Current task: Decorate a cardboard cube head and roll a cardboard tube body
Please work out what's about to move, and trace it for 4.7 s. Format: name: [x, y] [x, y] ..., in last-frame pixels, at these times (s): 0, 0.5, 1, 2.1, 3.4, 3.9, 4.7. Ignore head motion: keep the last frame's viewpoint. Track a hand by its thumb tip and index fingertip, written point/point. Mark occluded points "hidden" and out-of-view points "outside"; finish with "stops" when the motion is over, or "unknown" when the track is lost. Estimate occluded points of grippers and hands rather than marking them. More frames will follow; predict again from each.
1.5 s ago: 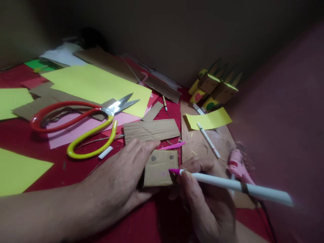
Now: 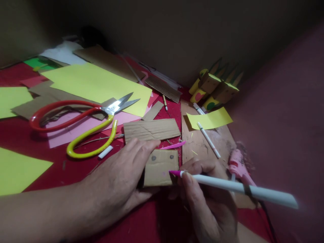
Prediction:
right hand: [187, 172]/[183, 182] [191, 172]/[188, 182] [190, 172]/[188, 182] [187, 174]/[184, 184] [189, 173]/[187, 180] [192, 172]/[192, 179] [186, 172]/[183, 179]

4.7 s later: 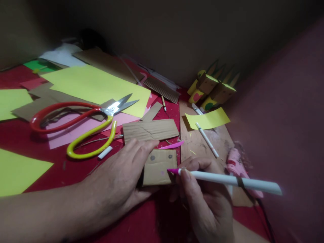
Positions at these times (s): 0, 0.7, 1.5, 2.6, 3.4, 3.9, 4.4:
white marker with pink tip: [225, 180] [227, 182] [240, 188] [234, 192] [233, 195] [232, 196] [230, 198]
cardboard cube head with drawn eyes: [160, 167] [160, 168] [160, 169] [165, 169] stops
right hand: [184, 171]/[181, 178] [185, 173]/[184, 180] [196, 173]/[194, 180] [178, 175]/[180, 184] [176, 179]/[181, 183] [175, 180]/[179, 182] [175, 178]/[178, 182]

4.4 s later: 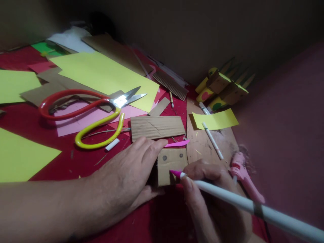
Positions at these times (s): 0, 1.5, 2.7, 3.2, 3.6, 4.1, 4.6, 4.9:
white marker with pink tip: [246, 204] [243, 211] [247, 203] [248, 199] [247, 207] [262, 192] [264, 190] [261, 194]
left hand: [165, 179]/[169, 146] [160, 179]/[167, 146] [163, 179]/[169, 146] [165, 178]/[169, 147] [163, 179]/[172, 147] [165, 178]/[170, 146] [160, 179]/[170, 143] [159, 177]/[168, 143]
right hand: [185, 177]/[188, 182] [187, 180]/[189, 196] [191, 177]/[196, 187] [192, 176]/[195, 185] [187, 179]/[187, 185] [209, 170]/[215, 178] [224, 160]/[209, 154] [215, 166]/[215, 163]

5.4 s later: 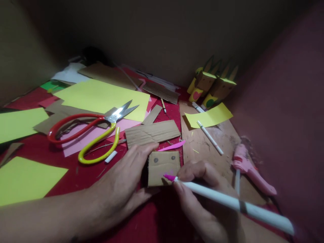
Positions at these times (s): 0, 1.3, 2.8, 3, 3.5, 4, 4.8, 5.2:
white marker with pink tip: [229, 202] [210, 206] [238, 192] [248, 193] [229, 182] [228, 180] [233, 185] [234, 189]
right hand: [175, 179]/[182, 187] [172, 181]/[174, 188] [190, 167]/[195, 171] [192, 168]/[197, 175] [183, 167]/[187, 180] [181, 166]/[186, 178] [182, 169]/[185, 182] [181, 171]/[187, 184]

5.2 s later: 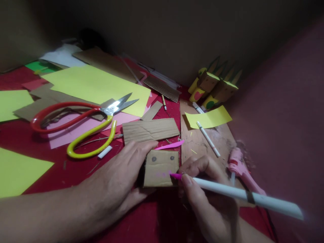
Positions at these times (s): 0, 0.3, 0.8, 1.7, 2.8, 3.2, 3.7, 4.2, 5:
white marker with pink tip: [236, 194] [236, 194] [245, 189] [234, 188] [232, 215] [227, 216] [217, 228] [212, 226] [208, 229]
cardboard cube head with drawn eyes: [161, 169] [161, 168] [161, 168] [161, 168] [159, 162] [157, 156] [155, 153] [155, 152] [157, 156]
left hand: [156, 181]/[162, 148] [155, 181]/[161, 148] [156, 180]/[163, 147] [159, 181]/[164, 148] [151, 171]/[155, 142] [149, 165]/[154, 140] [149, 160]/[152, 136] [149, 161]/[151, 134] [148, 161]/[154, 136]
right hand: [182, 172]/[186, 185] [182, 172]/[184, 185] [193, 168]/[195, 180] [185, 171]/[187, 184] [191, 173]/[196, 170] [191, 179]/[193, 178] [183, 194]/[177, 195] [183, 191]/[185, 194] [177, 196]/[175, 193]

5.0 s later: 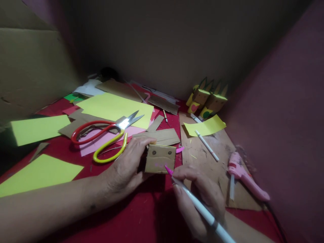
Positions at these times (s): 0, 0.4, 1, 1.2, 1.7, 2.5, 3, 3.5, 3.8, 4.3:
white marker with pink tip: [200, 208] [201, 209] [198, 207] [198, 208] [198, 208] [196, 206] [197, 208] [196, 207] [195, 208] [194, 208]
right hand: [177, 188]/[174, 182] [176, 187]/[173, 183] [173, 184]/[170, 181] [174, 184]/[171, 182] [175, 183]/[172, 184] [174, 180]/[170, 181] [174, 184]/[171, 187] [174, 180]/[171, 182] [176, 181]/[171, 186] [172, 184]/[168, 187]

